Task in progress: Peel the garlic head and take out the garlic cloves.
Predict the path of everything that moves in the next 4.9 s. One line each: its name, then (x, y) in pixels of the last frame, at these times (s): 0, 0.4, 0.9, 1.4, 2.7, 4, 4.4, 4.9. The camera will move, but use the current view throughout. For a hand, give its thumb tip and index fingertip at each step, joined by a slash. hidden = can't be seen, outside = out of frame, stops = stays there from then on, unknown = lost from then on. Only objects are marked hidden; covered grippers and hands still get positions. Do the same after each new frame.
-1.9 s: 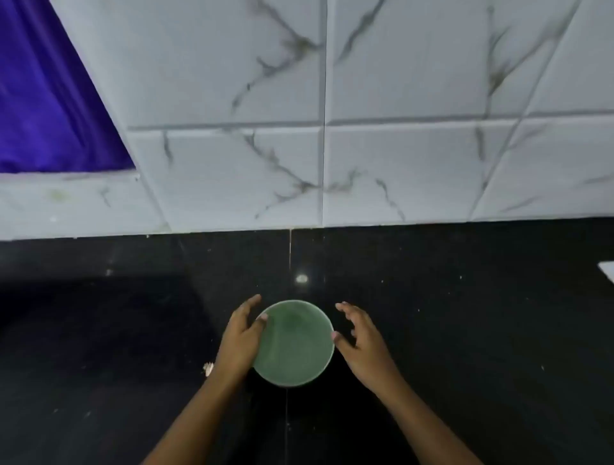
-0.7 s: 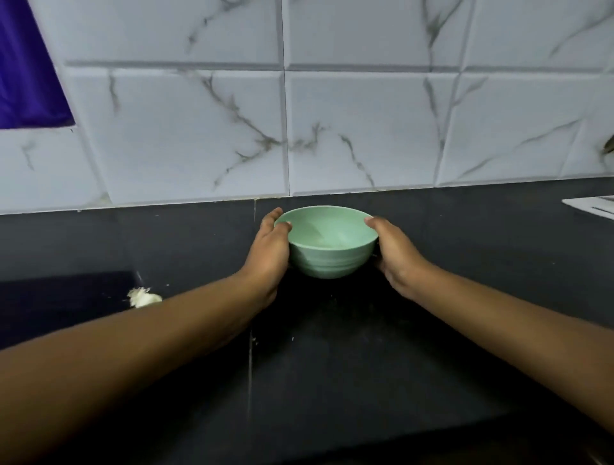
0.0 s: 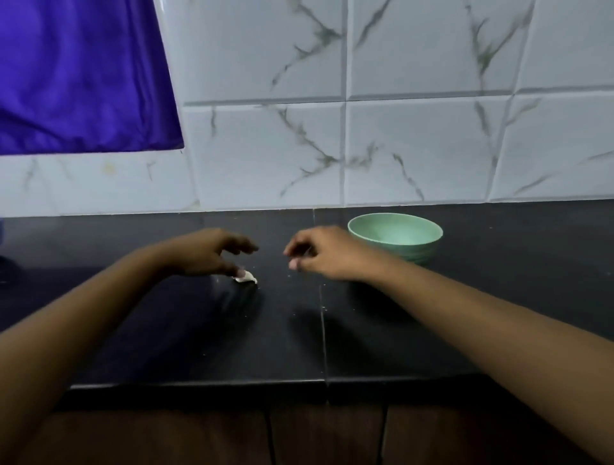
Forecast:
small garlic head: (246, 278) (259, 278) (343, 257) (338, 257) (332, 252) (334, 244) (329, 244) (322, 254)
thin garlic stem: hidden hidden hidden hidden (353, 249) (356, 275) stops
garlic root base: hidden hidden hidden hidden (339, 260) hidden (348, 240) (364, 267)
left hand: (240, 277)/(256, 251) (251, 280)/(258, 274) (342, 262)/(341, 264) (337, 260)/(338, 270) (334, 253)/(337, 246) (339, 245)/(341, 244) (334, 242)/(336, 242) (327, 252)/(328, 253)
right hand: (290, 264)/(285, 253) (270, 286)/(266, 272) (350, 254)/(347, 253) (347, 250)/(346, 254) (350, 251)/(349, 251) (340, 242)/(338, 247) (348, 238)/(343, 247) (362, 263)/(343, 257)

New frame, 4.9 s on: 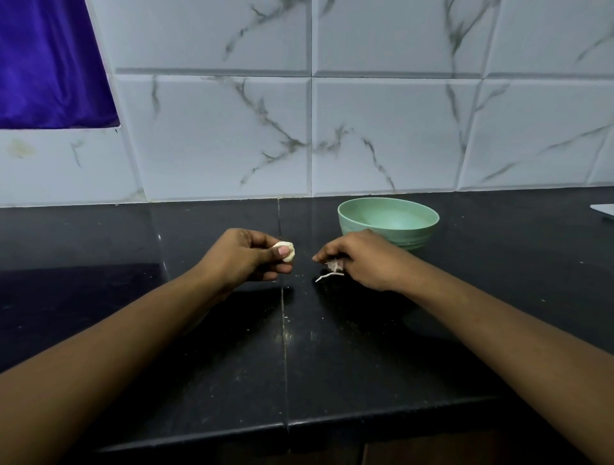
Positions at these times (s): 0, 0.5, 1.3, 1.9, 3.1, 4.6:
small garlic head: (285, 251) (289, 258) (293, 257) (289, 279) stops
thin garlic stem: (329, 275) (330, 288) (344, 291) stops
garlic root base: (335, 265) (352, 277) (385, 301) stops
slim garlic clove: hidden hidden hidden (299, 250) (297, 236) (272, 270)
left hand: (290, 248)/(292, 250) (295, 255)/(297, 256) (291, 266)/(292, 261) (298, 247)/(301, 246) (296, 233)/(296, 235) (294, 241)/(297, 240)
right hand: (332, 260)/(310, 254) (336, 289)/(314, 285) (304, 261)/(296, 254) (298, 257)/(300, 250) (300, 238)/(300, 237) (299, 233)/(303, 239)

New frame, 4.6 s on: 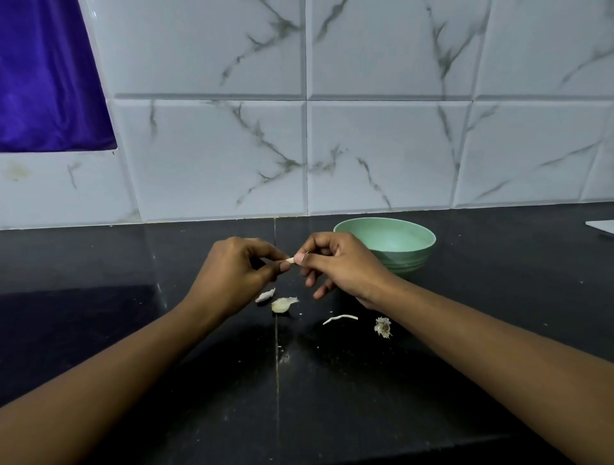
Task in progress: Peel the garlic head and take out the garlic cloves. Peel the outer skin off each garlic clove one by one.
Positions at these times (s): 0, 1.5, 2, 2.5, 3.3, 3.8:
slim garlic clove: (266, 295) (266, 295) (280, 271) (288, 259) (291, 259) (291, 254)
small garlic clove: (291, 260) (300, 272) hidden hidden hidden hidden
left hand: (288, 265)/(291, 264) (265, 298)/(267, 287) (275, 270)/(273, 283) (283, 264)/(286, 262) (287, 253)/(292, 257) (289, 262)/(293, 256)
right hand: (293, 257)/(298, 263) (308, 257)/(305, 280) (284, 276)/(272, 259) (287, 260)/(292, 262) (284, 254)/(287, 267) (286, 253)/(289, 267)

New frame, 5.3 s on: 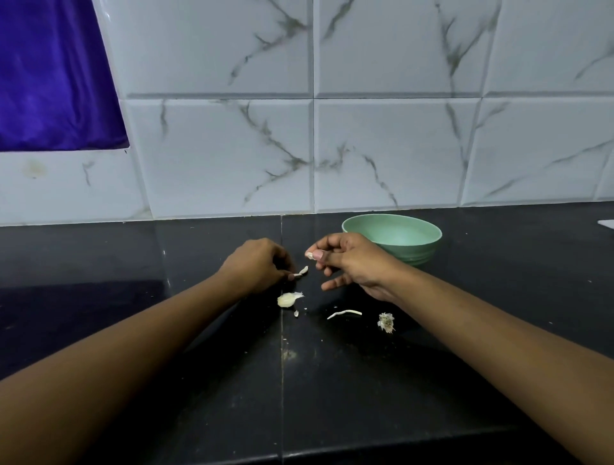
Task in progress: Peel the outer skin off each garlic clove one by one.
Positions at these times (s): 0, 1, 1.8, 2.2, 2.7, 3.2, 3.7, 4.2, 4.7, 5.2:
slim garlic clove: (312, 255) (309, 260) (306, 249) (306, 246) (281, 257) (280, 257) (276, 256) (290, 267) (298, 277) (298, 277)
papery garlic skin: hidden hidden (327, 298) (327, 298) (327, 298) (338, 310) stops
left hand: (295, 274)/(294, 270) (301, 264)/(305, 257) (299, 243)/(297, 254) (299, 243)/(299, 257) (276, 252)/(275, 257) (282, 256)/(280, 253) (278, 254)/(274, 254) (292, 268)/(286, 265) (269, 279)/(280, 264) (279, 319)/(295, 297)
right hand: (311, 254)/(305, 255) (312, 256)/(314, 262) (302, 257)/(311, 254) (304, 250)/(309, 252) (344, 278)/(308, 286) (302, 273)/(276, 272) (336, 281)/(305, 297) (304, 292)/(304, 288) (298, 307)/(288, 299) (310, 268)/(302, 270)

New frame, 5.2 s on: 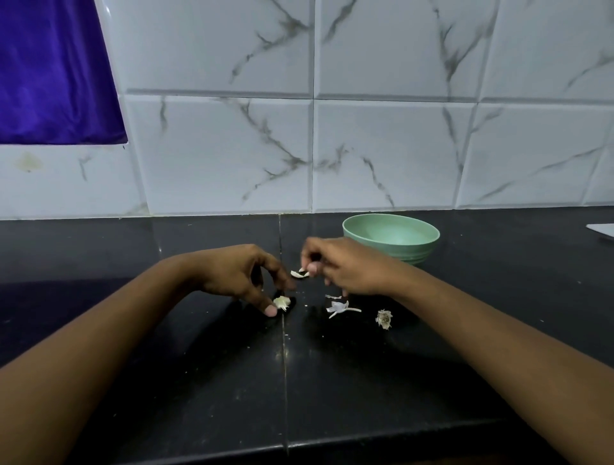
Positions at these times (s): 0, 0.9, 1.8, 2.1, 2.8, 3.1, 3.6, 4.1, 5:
small garlic head: (282, 303) (277, 282) (305, 249) (308, 249) (312, 248) (314, 246) (315, 243) (314, 239) (322, 242)
papery garlic skin: (338, 307) (339, 307) (351, 315) stops
left hand: (281, 315)/(296, 293) (274, 288)/(280, 277) (303, 259)/(301, 257) (306, 251)/(304, 251) (306, 244)/(306, 246) (313, 251)/(310, 247) (312, 241)/(312, 239) (315, 246)/(312, 239) (288, 262)/(292, 259)
right hand: (311, 265)/(303, 268) (342, 287)/(317, 302) (304, 257)/(310, 250) (304, 255)/(309, 246) (306, 251)/(314, 247) (306, 255)/(314, 250) (309, 248)/(313, 244) (306, 247)/(313, 242) (317, 244)/(319, 244)

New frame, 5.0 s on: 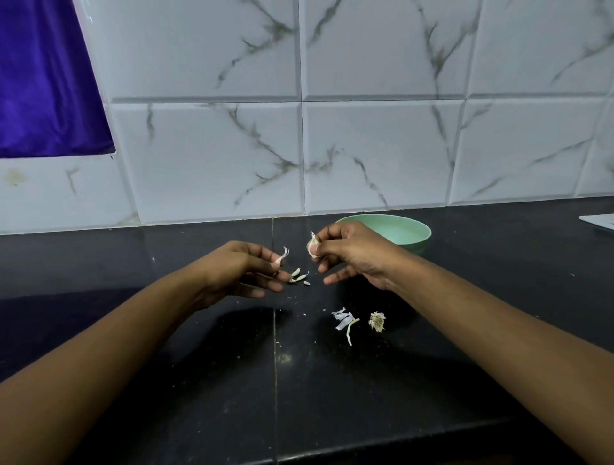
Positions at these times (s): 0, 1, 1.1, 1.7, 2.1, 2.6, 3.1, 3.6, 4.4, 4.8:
small garlic head: (313, 245) (305, 262) (303, 258) (305, 248) (306, 244) (295, 238) (285, 241) (283, 249) (267, 231) (275, 242)
curved garlic clove: (280, 258) (285, 279) stops
slim garlic clove: hidden hidden hidden hidden hidden (309, 239) (305, 271) (301, 278) stops
left hand: (278, 267)/(282, 264) (275, 261)/(280, 252) (288, 256)/(292, 250) (303, 249)/(301, 251) (302, 242)/(302, 244) (290, 237)/(293, 237) (283, 246)/(285, 242) (277, 250)/(283, 252) (260, 234)/(265, 231) (269, 240)/(275, 242)
right hand: (307, 248)/(309, 247) (302, 268)/(302, 267) (300, 267)/(300, 261) (301, 257)/(305, 250) (303, 250)/(302, 248) (302, 243)/(299, 240) (303, 276)/(303, 269) (319, 260)/(310, 261) (285, 290)/(247, 292) (340, 263)/(310, 276)

